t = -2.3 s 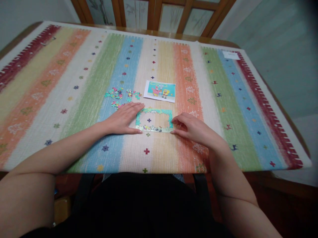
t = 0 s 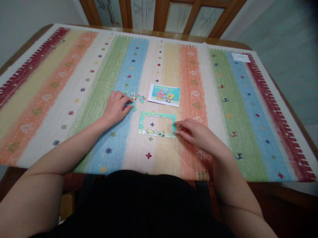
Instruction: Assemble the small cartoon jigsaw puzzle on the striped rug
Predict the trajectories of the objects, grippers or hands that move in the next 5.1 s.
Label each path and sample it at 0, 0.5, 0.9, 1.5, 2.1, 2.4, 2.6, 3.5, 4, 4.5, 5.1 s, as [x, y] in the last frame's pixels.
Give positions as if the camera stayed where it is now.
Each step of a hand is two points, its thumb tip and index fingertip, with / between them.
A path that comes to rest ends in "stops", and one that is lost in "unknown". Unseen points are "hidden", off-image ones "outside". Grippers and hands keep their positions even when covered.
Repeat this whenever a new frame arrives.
pink and green jigsaw piece: hidden hidden hidden hidden hidden hidden hidden [123, 109] [146, 121] [148, 127] [148, 129]
left hand: [132, 106]/[132, 103] [133, 105]/[132, 103] [123, 100]/[125, 98] [133, 114]/[135, 109] [123, 107]/[123, 103] [126, 118]/[122, 106] [125, 117]/[119, 107] [124, 111]/[121, 108] [145, 120]/[143, 122] [148, 124]/[145, 126] [149, 127]/[148, 125]
right hand: [177, 131]/[173, 126] [177, 131]/[173, 127] [177, 131]/[173, 127] [177, 131]/[173, 127] [177, 132]/[174, 128] [177, 132]/[174, 128] [177, 132]/[174, 128] [177, 131]/[174, 127] [172, 129]/[168, 128] [153, 141]/[150, 136] [153, 141]/[150, 136]

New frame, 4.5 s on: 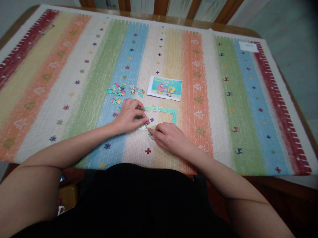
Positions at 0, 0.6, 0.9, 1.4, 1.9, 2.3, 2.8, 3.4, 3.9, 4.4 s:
left hand: [148, 119]/[144, 121] [148, 123]/[147, 120] [150, 123]/[147, 119] [148, 121]/[147, 119] [147, 119]/[147, 118] [146, 121]/[144, 120] [147, 121]/[145, 120] [119, 98]/[120, 95] [127, 105]/[125, 102] [129, 108]/[129, 106]

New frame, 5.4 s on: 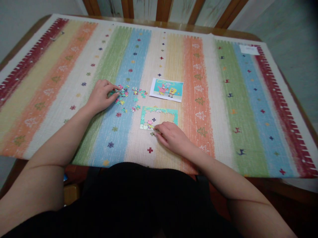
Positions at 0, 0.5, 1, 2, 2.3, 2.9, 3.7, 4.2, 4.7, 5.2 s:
pink jigsaw piece: hidden [124, 95] [131, 100] [152, 120] [151, 120] stops
left hand: [119, 94]/[120, 91] [127, 96]/[124, 95] [132, 102]/[130, 102] [152, 117]/[153, 120] [151, 117]/[152, 117] [140, 102]/[141, 103] [138, 106]/[139, 106] [138, 106]/[139, 105] [137, 105]/[139, 105] [123, 94]/[125, 93]
right hand: [155, 133]/[155, 132] [155, 133]/[155, 132] [155, 132]/[155, 131] [154, 131]/[150, 128] [154, 131]/[149, 128] [154, 132]/[149, 128] [156, 134]/[149, 131] [156, 134]/[150, 132] [151, 130]/[149, 122] [154, 132]/[151, 127]

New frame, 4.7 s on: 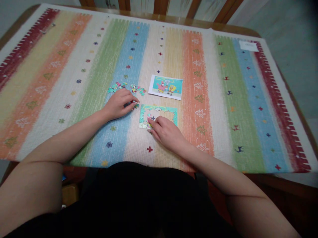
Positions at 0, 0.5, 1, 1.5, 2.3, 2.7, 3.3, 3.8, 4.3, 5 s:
pink and turquoise jigsaw piece: hidden hidden hidden hidden [117, 97] [120, 99] [135, 103] [151, 123] [152, 124] [157, 119]
left hand: [136, 104]/[138, 103] [120, 92]/[123, 91] [113, 101]/[112, 98] [118, 106]/[113, 102] [117, 100]/[119, 99] [121, 101]/[118, 98] [136, 104]/[135, 105] [150, 124]/[151, 120] [152, 125]/[152, 117] [147, 120]/[151, 116]
right hand: [150, 129]/[148, 121] [153, 131]/[150, 125] [154, 132]/[150, 126] [154, 132]/[150, 126] [154, 132]/[150, 126] [153, 132]/[149, 127] [156, 128]/[151, 125] [155, 126]/[151, 121] [153, 127]/[150, 123] [158, 117]/[158, 120]

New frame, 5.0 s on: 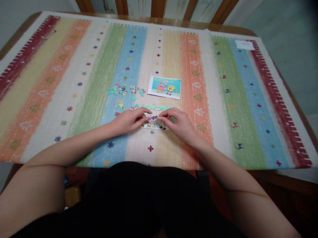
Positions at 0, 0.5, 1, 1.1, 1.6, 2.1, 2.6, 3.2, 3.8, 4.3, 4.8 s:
pink and turquoise jigsaw piece: [157, 118] [152, 117] [151, 118] [151, 118] [154, 118] [153, 117] [153, 118] [153, 118] [152, 114] [148, 112] [156, 110]
left hand: [147, 120]/[151, 116] [142, 122]/[149, 120] [143, 123]/[149, 121] [143, 123]/[149, 122] [143, 123]/[149, 122] [143, 123]/[149, 122] [143, 123]/[148, 122] [143, 124]/[149, 122] [147, 121]/[149, 120] [139, 105]/[136, 110] [118, 85]/[114, 84]
right hand: [158, 117]/[158, 119] [153, 115]/[153, 117] [153, 114]/[153, 118] [153, 115]/[153, 118] [156, 117]/[156, 118] [156, 117]/[154, 116] [156, 117]/[154, 118] [155, 118]/[156, 120] [155, 116]/[153, 116] [153, 118]/[148, 116] [160, 114]/[155, 113]

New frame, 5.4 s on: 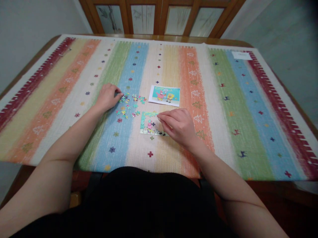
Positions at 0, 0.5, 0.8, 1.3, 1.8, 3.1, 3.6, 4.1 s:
pink and turquoise jigsaw piece: [158, 116] [156, 116] [157, 116] [155, 117] [154, 120] [157, 124] hidden hidden
pale turquoise jigsaw piece: hidden [124, 94] [124, 92] [151, 117] [150, 121] [151, 124] [153, 126] [154, 126]
left hand: [122, 94]/[120, 94] [125, 94]/[122, 94] [125, 89]/[123, 92] [150, 117]/[148, 117] [150, 125]/[149, 120] [151, 123]/[148, 123] [152, 127]/[148, 127] [154, 126]/[150, 126]
right hand: [161, 120]/[156, 119] [160, 120]/[155, 120] [160, 120]/[156, 119] [157, 121]/[153, 119] [154, 122]/[153, 124] [155, 125]/[156, 129] [158, 138]/[156, 140] [158, 138]/[157, 142]

